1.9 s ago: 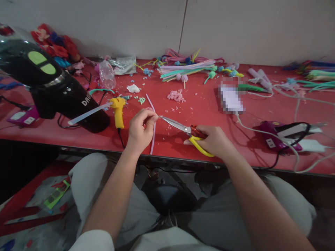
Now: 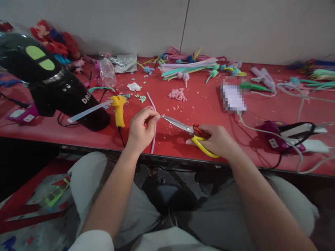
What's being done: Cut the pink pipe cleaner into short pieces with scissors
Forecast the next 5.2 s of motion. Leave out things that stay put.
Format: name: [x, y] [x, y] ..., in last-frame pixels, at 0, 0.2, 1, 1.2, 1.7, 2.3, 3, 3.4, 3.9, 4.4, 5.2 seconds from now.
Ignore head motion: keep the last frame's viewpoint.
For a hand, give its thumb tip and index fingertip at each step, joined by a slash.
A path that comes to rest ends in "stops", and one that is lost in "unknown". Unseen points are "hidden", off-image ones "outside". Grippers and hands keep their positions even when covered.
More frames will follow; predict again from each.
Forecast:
left hand: [161, 115]/[159, 120] [160, 115]/[159, 120] [159, 116]/[159, 119] [159, 115]/[158, 120] [156, 113]/[154, 124] [156, 113]/[154, 126] [159, 114]/[156, 126] [159, 114]/[156, 125] [160, 114]/[158, 125] [159, 115]/[158, 124] [145, 110]/[146, 114]
right hand: [185, 142]/[205, 140] [186, 142]/[205, 140] [186, 142]/[205, 139] [186, 140]/[205, 139] [187, 143]/[205, 139] [187, 143]/[203, 140] [186, 143]/[205, 140] [187, 143]/[204, 140] [186, 142]/[205, 140] [186, 143]/[203, 140] [188, 134]/[205, 138]

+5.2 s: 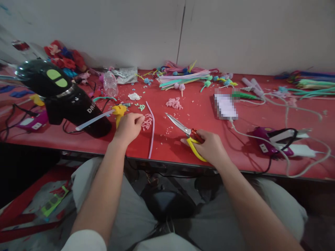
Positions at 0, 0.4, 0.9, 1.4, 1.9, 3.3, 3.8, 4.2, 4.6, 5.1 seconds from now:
scissors with yellow and red handles: [188, 133] [194, 132] [198, 135] [199, 133] [208, 117] [203, 118] [204, 118] [204, 118] [207, 117] [207, 117]
left hand: [144, 118]/[145, 122] [162, 109]/[164, 108] [174, 106]/[176, 106] [173, 104]/[174, 106] [178, 128]/[177, 131] [183, 130]/[183, 132] [184, 128]/[178, 137] [187, 132]/[185, 133] [181, 129]/[175, 137] [182, 132]/[177, 135]
right hand: [184, 141]/[200, 144] [191, 140]/[202, 143] [194, 142]/[206, 144] [195, 140]/[207, 143] [192, 131]/[201, 132] [189, 130]/[197, 131] stops

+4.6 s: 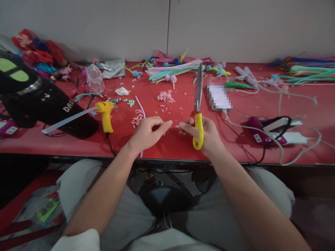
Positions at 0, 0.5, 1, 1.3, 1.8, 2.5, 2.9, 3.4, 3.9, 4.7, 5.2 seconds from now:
scissors with yellow and red handles: [198, 110] [198, 110] [196, 112] [192, 113] [200, 125] [196, 135] stops
short pink pipe cleaner piece: [177, 126] [177, 126] [177, 127] [176, 127] [160, 122] [162, 123] stops
left hand: [172, 125]/[166, 134] [173, 128]/[168, 131] [175, 128]/[174, 129] [175, 128]/[174, 130] [157, 120]/[157, 127] [159, 122]/[159, 129] stops
right hand: [180, 124]/[191, 125] [180, 124]/[191, 125] [179, 126]/[190, 126] [177, 128]/[188, 127] [194, 136]/[213, 134] [193, 145]/[209, 141] stops

